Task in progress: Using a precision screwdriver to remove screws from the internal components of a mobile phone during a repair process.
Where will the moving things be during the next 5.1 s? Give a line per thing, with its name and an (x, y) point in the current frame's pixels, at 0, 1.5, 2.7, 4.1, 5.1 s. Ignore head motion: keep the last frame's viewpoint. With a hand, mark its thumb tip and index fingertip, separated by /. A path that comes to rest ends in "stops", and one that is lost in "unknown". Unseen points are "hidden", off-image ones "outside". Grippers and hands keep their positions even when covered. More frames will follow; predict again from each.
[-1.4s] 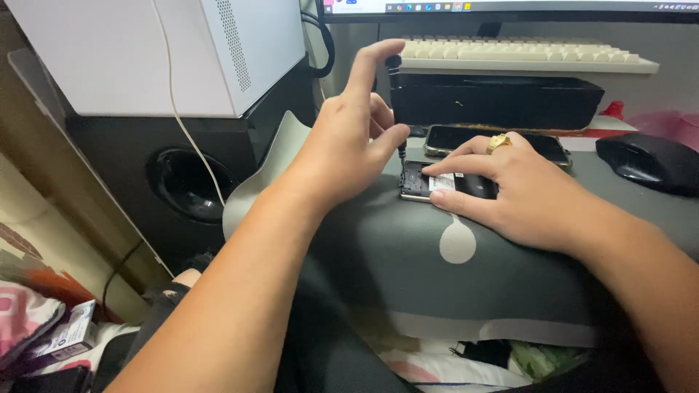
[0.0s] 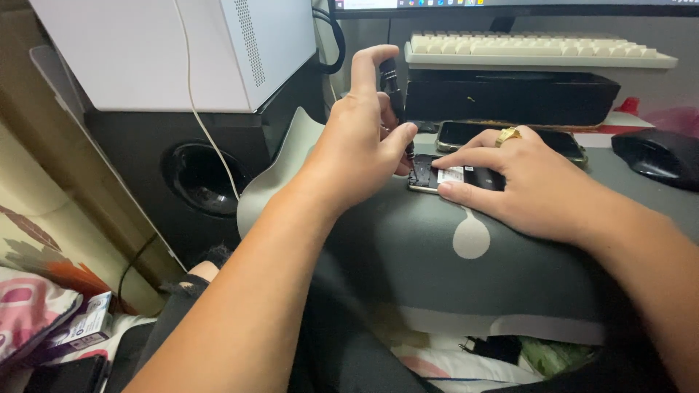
black precision screwdriver: (398, 107) (415, 104) (372, 112) (396, 111) (404, 113)
left hand: (407, 129)/(397, 55) (411, 121)/(426, 46) (383, 128)/(346, 54) (400, 134)/(393, 51) (408, 120)/(412, 49)

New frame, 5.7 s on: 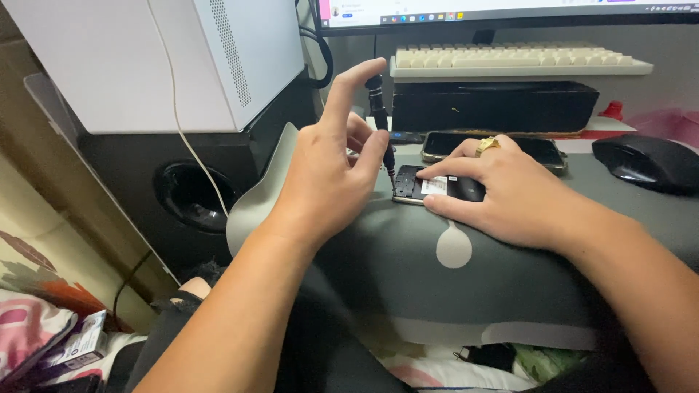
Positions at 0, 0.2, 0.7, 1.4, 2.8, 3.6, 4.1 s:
black precision screwdriver: (381, 123) (378, 124) (343, 112) (322, 108) (349, 111) (398, 118) (402, 115)
opened phone with back cover removed: (444, 189) (445, 188) (445, 192) (468, 241) (439, 197) stops
left hand: (380, 136)/(383, 64) (391, 152)/(375, 65) (358, 123)/(347, 109) (335, 112)/(324, 105) (359, 123)/(339, 72) (419, 120)/(376, 81) (419, 122)/(382, 73)
right hand: (429, 203)/(417, 179) (429, 204)/(417, 180) (427, 210)/(426, 183) (468, 189)/(475, 185) (442, 173)/(439, 165) (442, 172)/(444, 172) (446, 172)/(450, 178)

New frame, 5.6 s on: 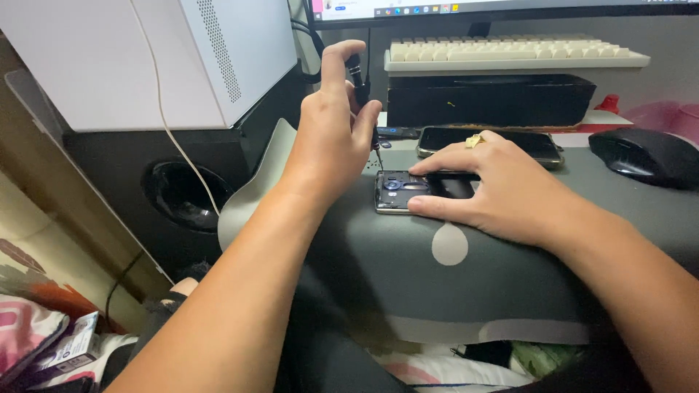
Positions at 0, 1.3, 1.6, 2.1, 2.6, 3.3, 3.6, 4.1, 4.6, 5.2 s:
black precision screwdriver: (364, 103) (372, 116) (370, 118) (372, 112) (337, 109) (394, 120) (396, 120) (399, 120) (369, 111) (381, 112)
left hand: (371, 107)/(363, 54) (362, 84)/(381, 56) (368, 82)/(373, 59) (384, 103)/(380, 61) (339, 104)/(323, 69) (385, 104)/(363, 78) (389, 106)/(367, 78) (393, 105)/(372, 73) (370, 100)/(357, 57) (385, 108)/(382, 59)
right hand: (413, 209)/(409, 177) (412, 208)/(409, 178) (413, 209)/(409, 177) (414, 208)/(409, 178) (413, 207)/(406, 175) (434, 168)/(436, 171) (438, 167)/(440, 171) (437, 167)/(444, 176) (418, 191)/(415, 178) (416, 192)/(415, 178)

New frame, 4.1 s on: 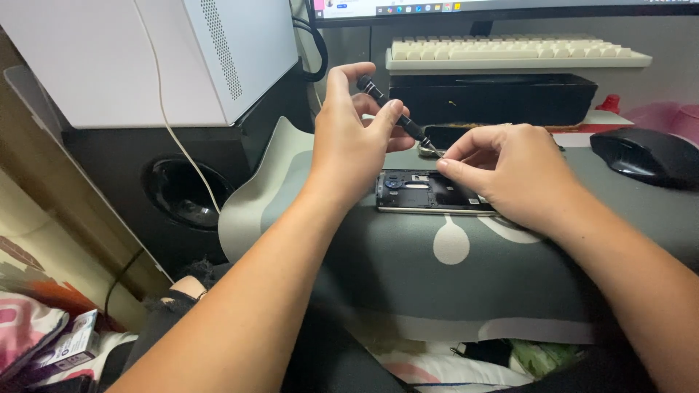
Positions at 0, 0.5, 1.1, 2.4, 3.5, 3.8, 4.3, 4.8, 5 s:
black precision screwdriver: (401, 119) (371, 109) (383, 111) (385, 112) (368, 110) (345, 112) (369, 110) (397, 118) (398, 118)
left hand: (396, 104)/(374, 71) (372, 98)/(359, 55) (387, 107)/(385, 57) (375, 86)/(390, 52) (375, 95)/(366, 55) (347, 99)/(338, 61) (364, 91)/(342, 62) (391, 95)/(368, 71) (393, 97)/(372, 70)
right hand: (439, 166)/(446, 175) (420, 190)/(417, 177) (418, 191)/(417, 177) (417, 204)/(402, 175) (417, 204)/(403, 175) (417, 203)/(406, 176) (431, 177)/(427, 168) (433, 172)/(435, 175) (435, 171)/(438, 176)

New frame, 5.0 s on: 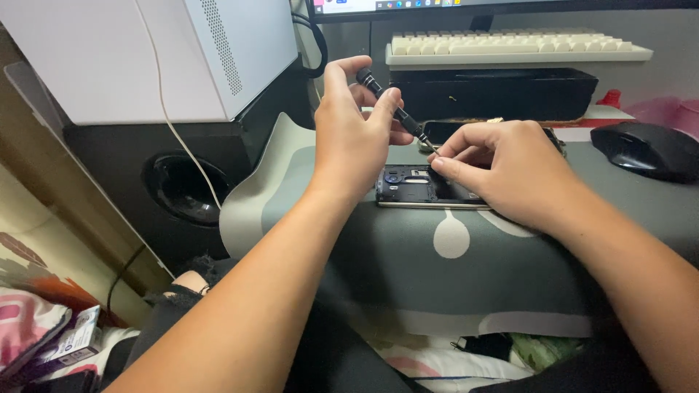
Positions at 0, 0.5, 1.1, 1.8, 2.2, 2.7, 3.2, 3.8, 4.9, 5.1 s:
black precision screwdriver: (398, 112) (410, 104) (410, 105) (420, 105) (421, 105) (418, 106) (420, 107) (425, 107) (343, 106) (343, 101)
left hand: (393, 91)/(372, 65) (416, 89)/(393, 53) (417, 95)/(409, 53) (430, 87)/(430, 46) (407, 82)/(431, 43) (410, 80)/(426, 44) (418, 84)/(429, 47) (428, 93)/(438, 46) (339, 98)/(329, 61) (338, 89)/(322, 52)

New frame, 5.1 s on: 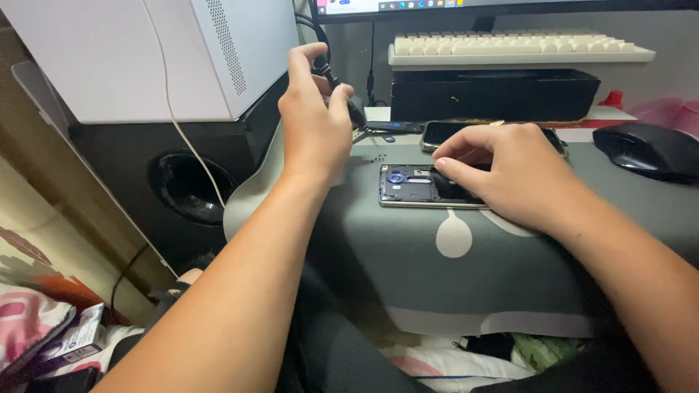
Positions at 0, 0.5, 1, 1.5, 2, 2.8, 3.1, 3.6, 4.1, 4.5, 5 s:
black precision screwdriver: (346, 102) (405, 106) (405, 106) (407, 107) (414, 102) (395, 112) (400, 111) (403, 111) (403, 112) (403, 111) (371, 98)
left hand: (341, 89)/(326, 53) (398, 94)/(377, 61) (398, 93)/(377, 59) (398, 95)/(381, 55) (414, 88)/(397, 44) (402, 93)/(400, 53) (403, 86)/(410, 54) (399, 79)/(414, 46) (411, 78)/(418, 50) (394, 84)/(414, 47) (373, 78)/(363, 42)
right hand: (441, 166)/(435, 167) (439, 161)/(445, 169) (440, 161)/(448, 169) (442, 162)/(448, 171) (436, 171)/(439, 165) (421, 186)/(417, 172) stops

